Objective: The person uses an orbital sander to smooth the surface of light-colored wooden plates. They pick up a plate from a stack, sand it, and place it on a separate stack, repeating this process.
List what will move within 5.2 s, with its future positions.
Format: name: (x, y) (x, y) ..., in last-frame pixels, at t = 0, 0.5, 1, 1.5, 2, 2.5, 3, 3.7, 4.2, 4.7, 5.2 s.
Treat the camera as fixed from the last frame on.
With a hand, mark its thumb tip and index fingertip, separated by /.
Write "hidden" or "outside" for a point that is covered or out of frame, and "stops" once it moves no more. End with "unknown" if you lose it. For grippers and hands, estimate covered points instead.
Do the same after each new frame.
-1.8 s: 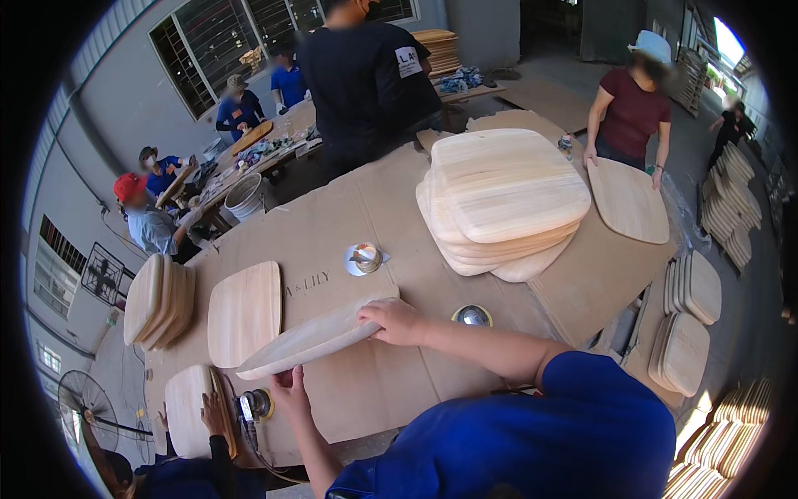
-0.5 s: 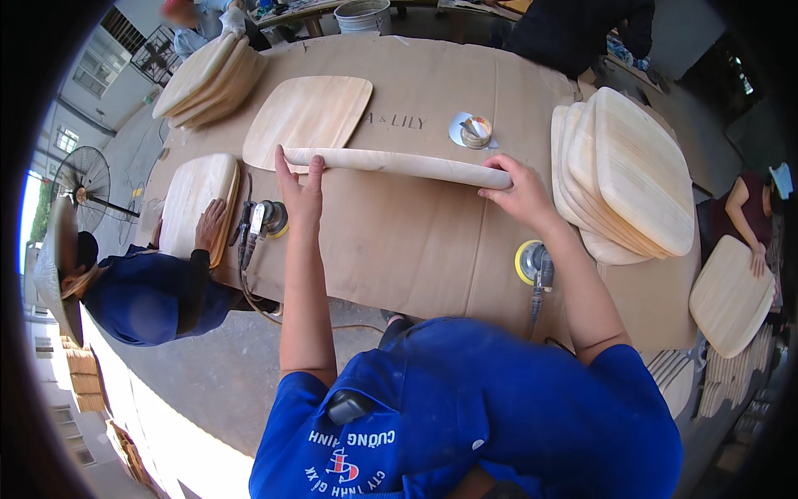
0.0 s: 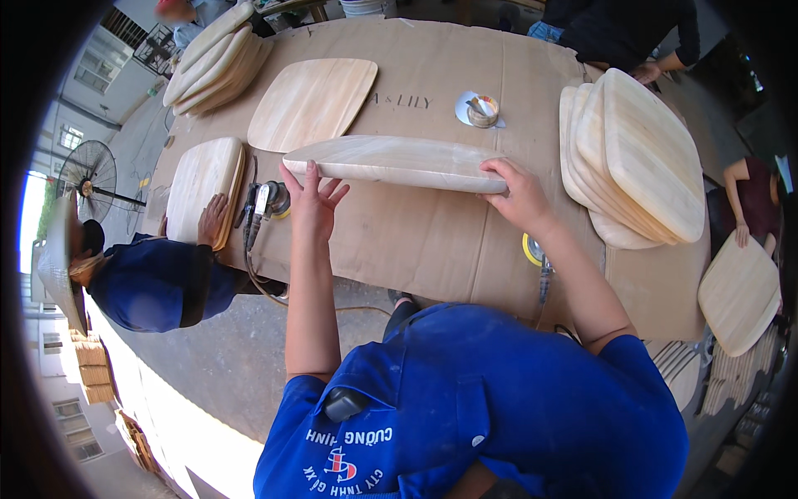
light wooden plate: (394, 162) (418, 213) (419, 209) (387, 183) (320, 116) (311, 98) stops
left hand: (308, 162)/(302, 160) (342, 264)/(355, 259) (358, 259)/(362, 255) (326, 228)/(328, 219) (267, 153)/(273, 150) (278, 118)/(269, 122) (390, 265)/(392, 273) (406, 314)/(412, 301) (375, 309)/(380, 301) (371, 309)/(375, 288) (374, 318)/(379, 305)
right hand: (483, 197)/(485, 169) (492, 261)/(506, 232) (502, 221)/(493, 224) (470, 207)/(471, 210) (388, 117)/(393, 122) (365, 139)/(370, 146) (442, 275)/(436, 273) (512, 326)/(503, 313) (495, 321)/(497, 317) (483, 329)/(484, 325) (491, 332)/(491, 326)

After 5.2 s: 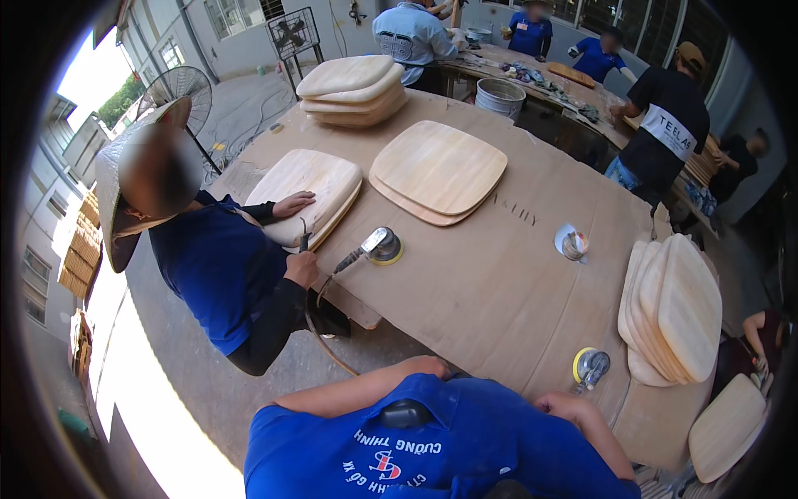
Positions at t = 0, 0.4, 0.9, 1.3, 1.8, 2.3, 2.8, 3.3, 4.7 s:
left hand: (448, 386)/(452, 376) (458, 385)/(463, 379) (450, 383)/(455, 379) (448, 388)/(456, 383) (447, 389)/(452, 385) (442, 392)/(451, 388) (422, 399)/(422, 397) (427, 399)/(422, 399) (587, 345)/(579, 346)
right hand: (535, 424)/(534, 420) (536, 437)/(532, 432) (507, 401)/(507, 396) (487, 388)/(475, 384) (488, 391)/(475, 386) (498, 402)/(493, 398) (505, 422)/(498, 417) (495, 423)/(494, 419) (704, 364)/(703, 364)

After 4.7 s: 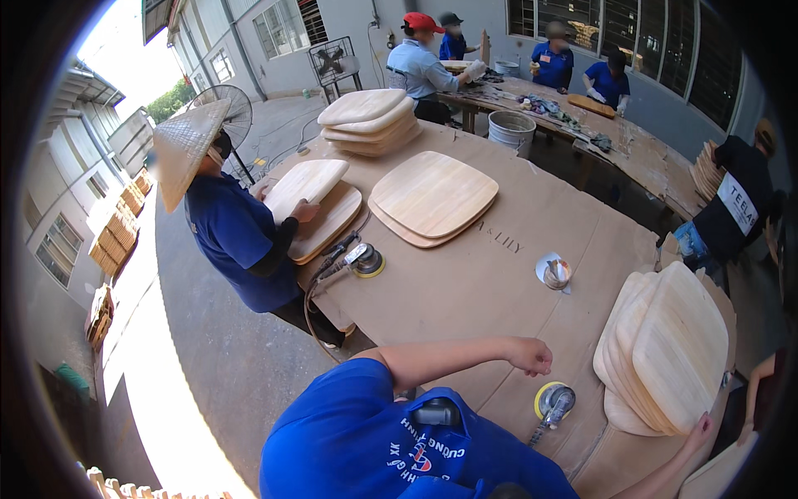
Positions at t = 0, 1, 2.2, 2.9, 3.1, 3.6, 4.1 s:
light wooden plate: (681, 346) (655, 350) (445, 298) (432, 278) (433, 284) (432, 282) (457, 284)
left hand: (547, 372)/(540, 374) (597, 329)/(593, 328) (385, 274)/(402, 253) (397, 231)/(397, 241) (386, 231)/(391, 245) (364, 225)/(380, 240) (430, 249)/(437, 262)
right hand: (705, 410)/(704, 410) (675, 421)/(666, 422) (440, 375)/(426, 378) (478, 334)/(521, 324) (488, 348)/(530, 337) (510, 354)/(549, 342) (502, 308)/(544, 287)

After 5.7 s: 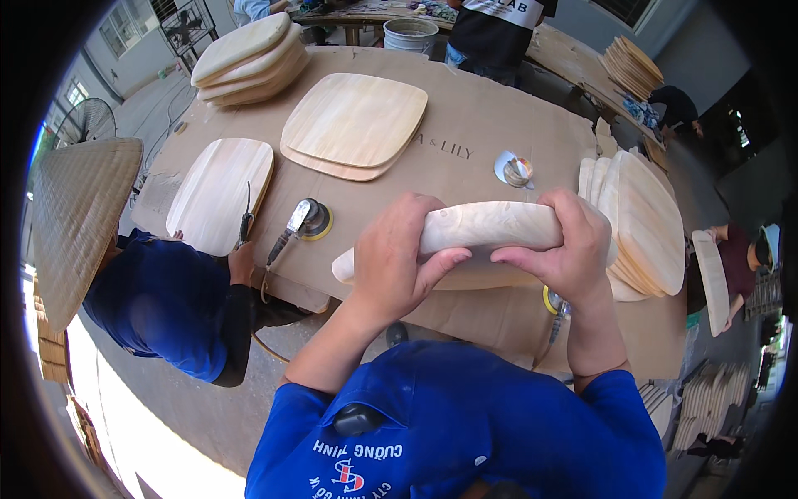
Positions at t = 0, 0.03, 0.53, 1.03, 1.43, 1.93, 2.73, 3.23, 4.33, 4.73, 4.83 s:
light wooden plate: (480, 243) (482, 244) (512, 245) (511, 252) (509, 252) (515, 248) (477, 206) (486, 259) (451, 263) stops
left hand: (467, 252)/(435, 214) (469, 255)/(438, 217) (440, 278)/(400, 251) (419, 285)/(388, 262) (417, 283)/(390, 264) (418, 275)/(409, 246) (401, 185)/(391, 175) (372, 210)/(390, 229) (421, 278)/(414, 246) (447, 270)/(446, 241) (433, 262)/(429, 233)
right hand: (501, 257)/(545, 208) (498, 261)/(544, 210) (573, 263)/(608, 218) (599, 258)/(622, 215) (607, 261)/(626, 217) (605, 255)/(635, 220) (565, 221)/(582, 199) (606, 249)/(589, 269) (547, 290)/(558, 279) (553, 291)/(568, 272) (554, 292)/(567, 274)

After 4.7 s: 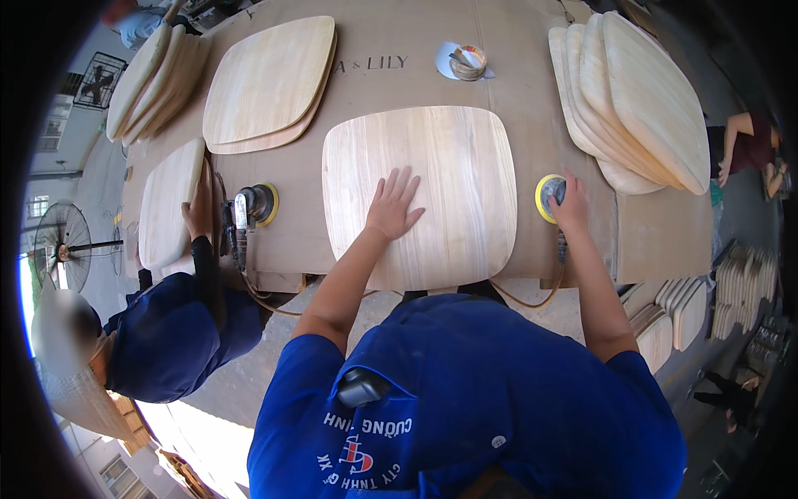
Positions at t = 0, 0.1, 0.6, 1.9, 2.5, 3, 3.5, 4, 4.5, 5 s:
orbital sander with yellow pad: (554, 197) (554, 197) (552, 197) (379, 225) (357, 168) (358, 201) (351, 183) (349, 223) (364, 128) (422, 164)
left hand: (418, 204)/(408, 172) (400, 200)/(386, 170) (470, 142)/(448, 115) (386, 286)/(358, 264) (387, 273)/(342, 253) (387, 272)/(342, 252) (375, 276)/(340, 252) (350, 272)/(329, 258) (372, 274)/(338, 253) (369, 278)/(338, 256)
right hand: (552, 198)/(565, 173) (552, 199)/(564, 175) (550, 204)/(560, 181) (400, 230)/(372, 209) (374, 172)/(357, 145) (377, 204)/(358, 181) (367, 189)/(350, 165) (364, 225)/(339, 215) (373, 135)/(359, 109) (434, 177)/(418, 149)

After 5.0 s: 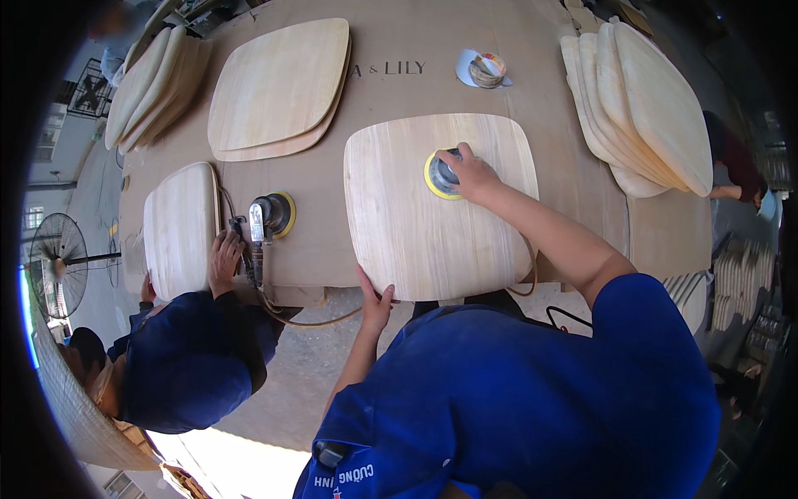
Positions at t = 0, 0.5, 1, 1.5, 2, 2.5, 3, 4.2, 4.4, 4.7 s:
light wooden plate: (441, 206) (441, 207) (441, 207) (445, 205) (448, 207) (466, 202) (456, 197) (270, 92) (265, 82) (262, 80)
orbital sander with yellow pad: (448, 172) (474, 184) (481, 218) (505, 215) (576, 196) (581, 204) (593, 200) hidden hidden hidden
left hand: (390, 289)/(356, 267) (389, 285)/(354, 264) (389, 285)/(356, 263) (385, 282)/(352, 267) (424, 275)/(429, 276) (412, 256)/(416, 250) (410, 243)/(408, 234) (250, 143)/(259, 139) (245, 128)/(250, 132) (292, 131)/(286, 134)
right hand: (457, 185)/(441, 156) (481, 194)/(471, 163) (491, 231)/(479, 204) (512, 225)/(499, 197) (576, 199)/(582, 170) (579, 210)/(585, 180) (553, 195)/(548, 187) (355, 78)/(353, 84) (342, 78)/(345, 84) (374, 147)/(374, 151)

